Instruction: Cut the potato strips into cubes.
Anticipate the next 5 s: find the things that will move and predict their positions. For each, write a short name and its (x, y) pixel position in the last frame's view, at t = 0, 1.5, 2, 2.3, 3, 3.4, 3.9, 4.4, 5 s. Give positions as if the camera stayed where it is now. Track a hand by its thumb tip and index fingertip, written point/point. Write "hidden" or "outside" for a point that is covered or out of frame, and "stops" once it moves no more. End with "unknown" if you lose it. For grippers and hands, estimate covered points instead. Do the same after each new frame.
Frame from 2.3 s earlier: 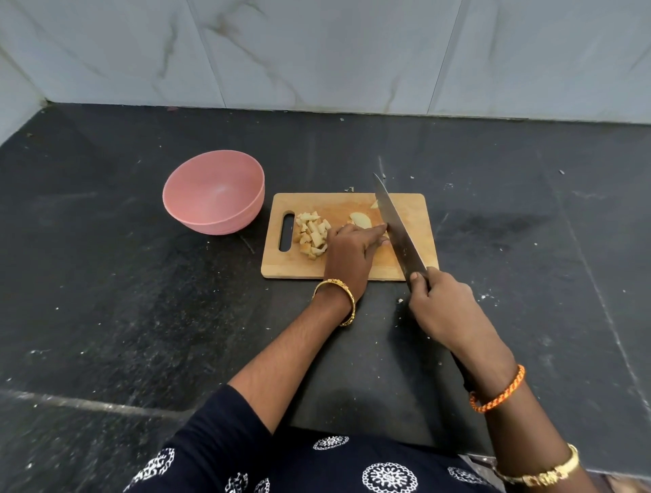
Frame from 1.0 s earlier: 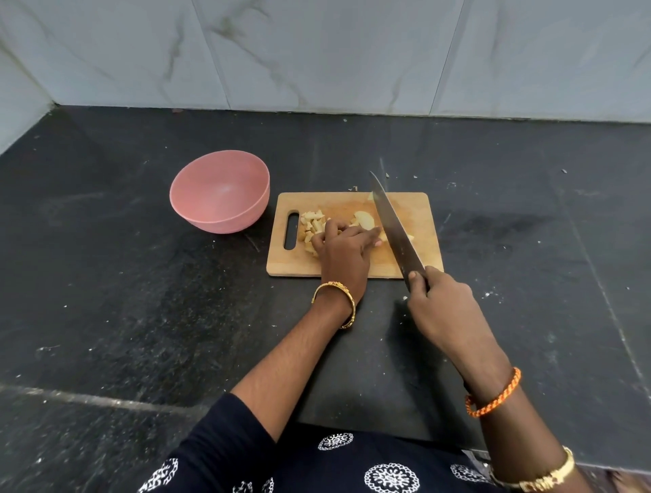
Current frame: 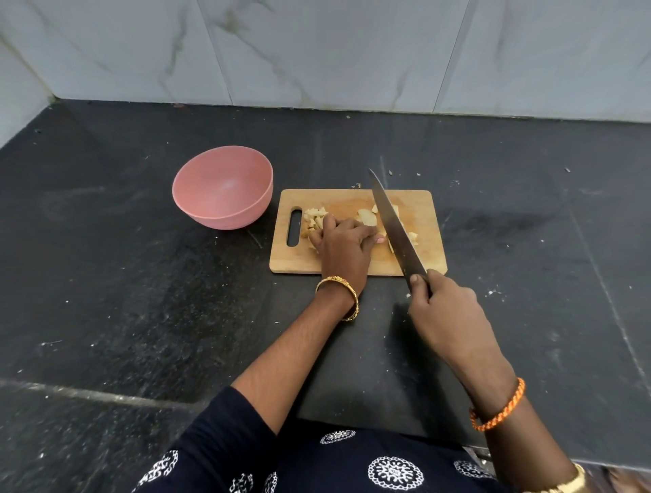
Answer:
large kitchen knife with black handle: (405, 252) (419, 290) (431, 249) (433, 247) (410, 248) (399, 233) (388, 232) (396, 235) (397, 238)
left hand: (379, 230)/(376, 223) (373, 228)/(374, 219) (370, 204)/(371, 202) (368, 217)/(383, 204) (366, 206)/(365, 200) (351, 195)/(351, 189) (349, 197)/(353, 193) (357, 202)/(359, 198) (355, 204)/(354, 198)
right hand: (413, 273)/(411, 295) (430, 305)/(433, 332) (434, 259)/(429, 279) (434, 259)/(430, 282) (415, 260)/(412, 278) (403, 245)/(399, 262) (393, 242)/(391, 258) (398, 245)/(397, 257) (403, 248)/(400, 266)

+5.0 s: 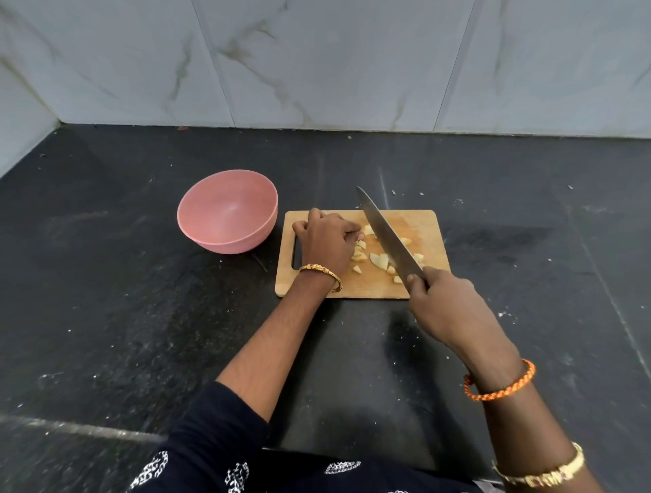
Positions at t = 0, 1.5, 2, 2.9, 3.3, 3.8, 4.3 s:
large kitchen knife with black handle: (404, 262) (394, 258) (392, 266) (407, 286) (420, 279) (412, 275) (421, 280)
left hand: (360, 226)/(359, 219) (348, 225)/(350, 210) (343, 229)/(341, 204) (322, 235)/(336, 225) (315, 231)/(320, 217) (348, 235)/(351, 234) (326, 228)/(324, 224)
right hand: (411, 273)/(408, 291) (400, 267)/(400, 282) (402, 278)/(396, 278) (412, 305)/(415, 316) (424, 297)/(431, 316) (411, 294)/(415, 306) (421, 299)/(430, 317)

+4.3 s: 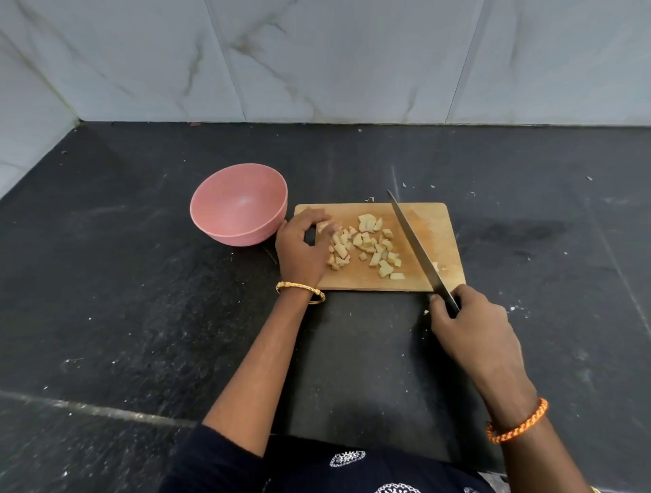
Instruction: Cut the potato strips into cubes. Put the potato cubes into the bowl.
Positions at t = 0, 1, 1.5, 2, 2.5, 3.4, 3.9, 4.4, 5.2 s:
large kitchen knife with black handle: (430, 272) (428, 270) (421, 268) (430, 255) (477, 260) (495, 257) stops
pile of chopped potato pieces: (364, 245) (364, 245) (364, 245) (364, 245) (384, 248) (387, 250) (374, 243) (366, 241) (359, 241)
left hand: (335, 220)/(333, 216) (365, 179)/(352, 162) (388, 201)/(392, 200) (396, 223)/(399, 223) (366, 222)/(370, 213) (382, 230)/(394, 199) (368, 221)/(374, 184) (350, 282)/(336, 228) (355, 279)/(328, 234)
right hand: (431, 291)/(439, 310) (433, 281)/(427, 304) (421, 275)/(413, 295) (432, 262)/(424, 285) (469, 273)/(482, 279) (401, 262)/(413, 240) (391, 253)/(393, 231) (450, 271)/(443, 262) (391, 222)/(383, 205)

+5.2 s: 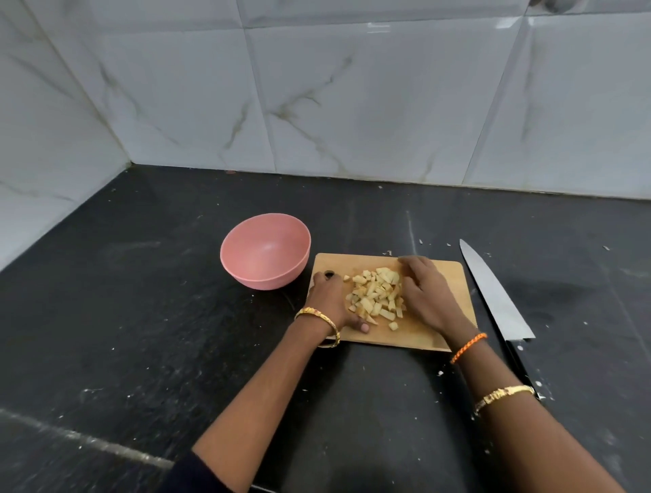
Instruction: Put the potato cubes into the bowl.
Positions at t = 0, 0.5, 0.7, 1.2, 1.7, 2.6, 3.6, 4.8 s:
pile of chopped potato pieces: (375, 295) (379, 299) (384, 298) (391, 279) (331, 212) (270, 264) stops
left hand: (370, 332)/(345, 284) (369, 331)/(357, 275) (374, 324)/(369, 276) (384, 295)/(381, 268) (325, 235)/(324, 212) (290, 223)/(286, 204) (387, 334)/(359, 292) (377, 317)/(368, 277)
right hand: (407, 278)/(399, 261) (397, 313)/(411, 273) (387, 325)/(390, 281) (388, 296)/(384, 270) (334, 233)/(326, 207) (312, 214)/(308, 213) (390, 315)/(397, 300) (398, 326)/(406, 295)

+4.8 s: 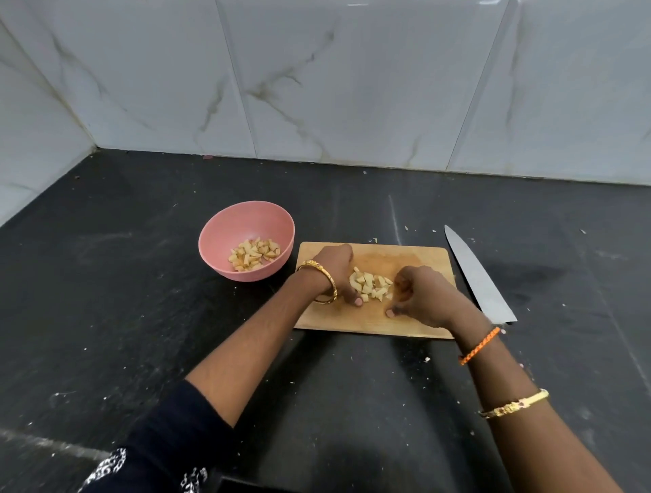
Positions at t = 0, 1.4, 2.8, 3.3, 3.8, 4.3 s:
small handful of potato cubes: (370, 286) (247, 246) hidden hidden hidden hidden
few potato bits: hidden hidden hidden (415, 284) (415, 296) (388, 285)
left hand: (365, 306)/(355, 265) (240, 246)/(245, 211) (341, 268)/(346, 247) (385, 303)/(378, 280) (385, 295)/(384, 287) (372, 280)/(368, 276)
right hand: (385, 314)/(393, 283) (254, 227)/(250, 215) (382, 292)/(370, 285) (406, 281)/(407, 279) (408, 284)/(406, 287) (384, 275)/(378, 278)

